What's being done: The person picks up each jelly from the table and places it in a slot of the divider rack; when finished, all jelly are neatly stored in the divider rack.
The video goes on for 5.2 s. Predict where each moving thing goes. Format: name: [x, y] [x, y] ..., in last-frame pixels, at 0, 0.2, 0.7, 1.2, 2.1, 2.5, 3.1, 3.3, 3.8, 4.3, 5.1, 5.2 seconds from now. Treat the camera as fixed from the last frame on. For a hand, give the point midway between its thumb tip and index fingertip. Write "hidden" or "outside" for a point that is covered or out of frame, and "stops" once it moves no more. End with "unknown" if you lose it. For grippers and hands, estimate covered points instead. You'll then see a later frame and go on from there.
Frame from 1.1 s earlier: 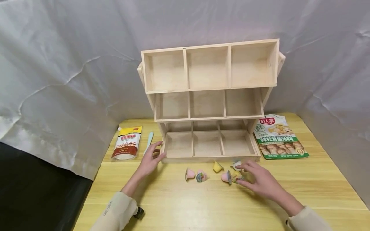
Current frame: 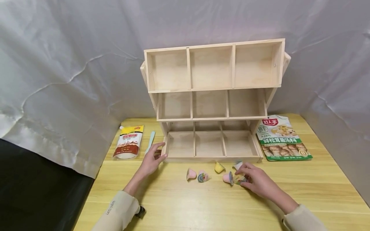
yellow jelly cup: [239, 180] [239, 180] [231, 164] [201, 144] [175, 139] stops
right hand: [239, 180] [238, 180] [231, 165] [200, 147] [175, 140] [174, 141] [174, 141] [175, 142] [176, 140] [189, 141] [226, 172] [226, 175]

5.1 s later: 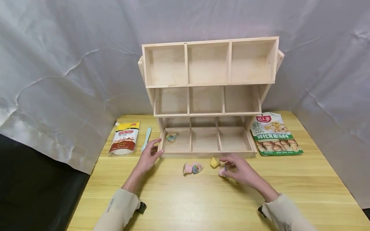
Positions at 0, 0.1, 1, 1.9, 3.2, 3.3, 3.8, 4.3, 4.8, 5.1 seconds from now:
pink jelly cup: [223, 172] [223, 172] [223, 172] [208, 151] [181, 142] stops
right hand: [221, 166] [222, 169] [221, 172] [206, 150] [179, 144] [178, 144] stops

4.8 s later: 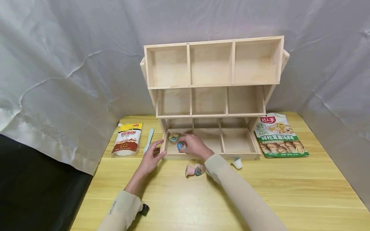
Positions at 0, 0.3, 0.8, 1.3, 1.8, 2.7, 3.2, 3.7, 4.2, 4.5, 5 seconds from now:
white jelly cup: [237, 164] [237, 164] [237, 164] [237, 164] [237, 164] [238, 165] [236, 162] [228, 151] [222, 143] [216, 142] [215, 140]
right hand: [179, 147] [179, 147] [190, 146] [216, 154] [235, 162] [237, 166] [234, 163] [227, 151] [220, 143] [215, 143] [215, 139]

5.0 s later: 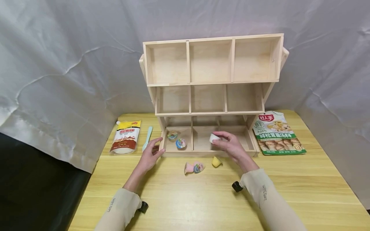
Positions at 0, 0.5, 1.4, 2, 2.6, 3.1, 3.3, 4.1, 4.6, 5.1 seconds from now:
white jelly cup: [214, 138] [212, 136] [213, 136] [212, 137] [210, 135] [204, 133] [201, 133] [200, 135] stops
right hand: [214, 137] [213, 133] [213, 133] [212, 134] [210, 135] [204, 133] [200, 133] stops

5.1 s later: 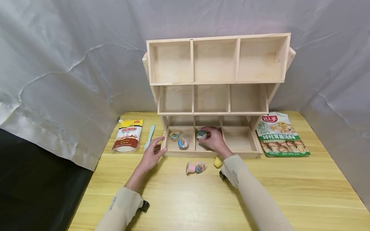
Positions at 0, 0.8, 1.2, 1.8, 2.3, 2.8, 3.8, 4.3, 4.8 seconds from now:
yellow jelly cup: [217, 163] [217, 163] [218, 163] [215, 165] [215, 166] [215, 165] [218, 147] [217, 142] [215, 142]
right hand: [201, 136] [218, 150] [220, 160] [218, 164] [217, 165] [217, 165] [218, 146] [215, 142] [213, 141]

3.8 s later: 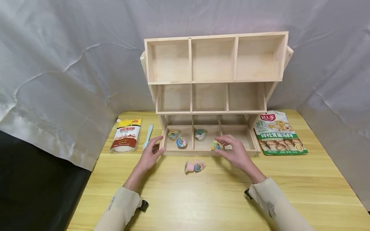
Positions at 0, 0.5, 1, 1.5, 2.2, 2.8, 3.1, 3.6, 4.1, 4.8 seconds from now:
right hand: [217, 145] [214, 141] [212, 140] [211, 141] [210, 143] [210, 142] [210, 142] [210, 141] [227, 135] [255, 144]

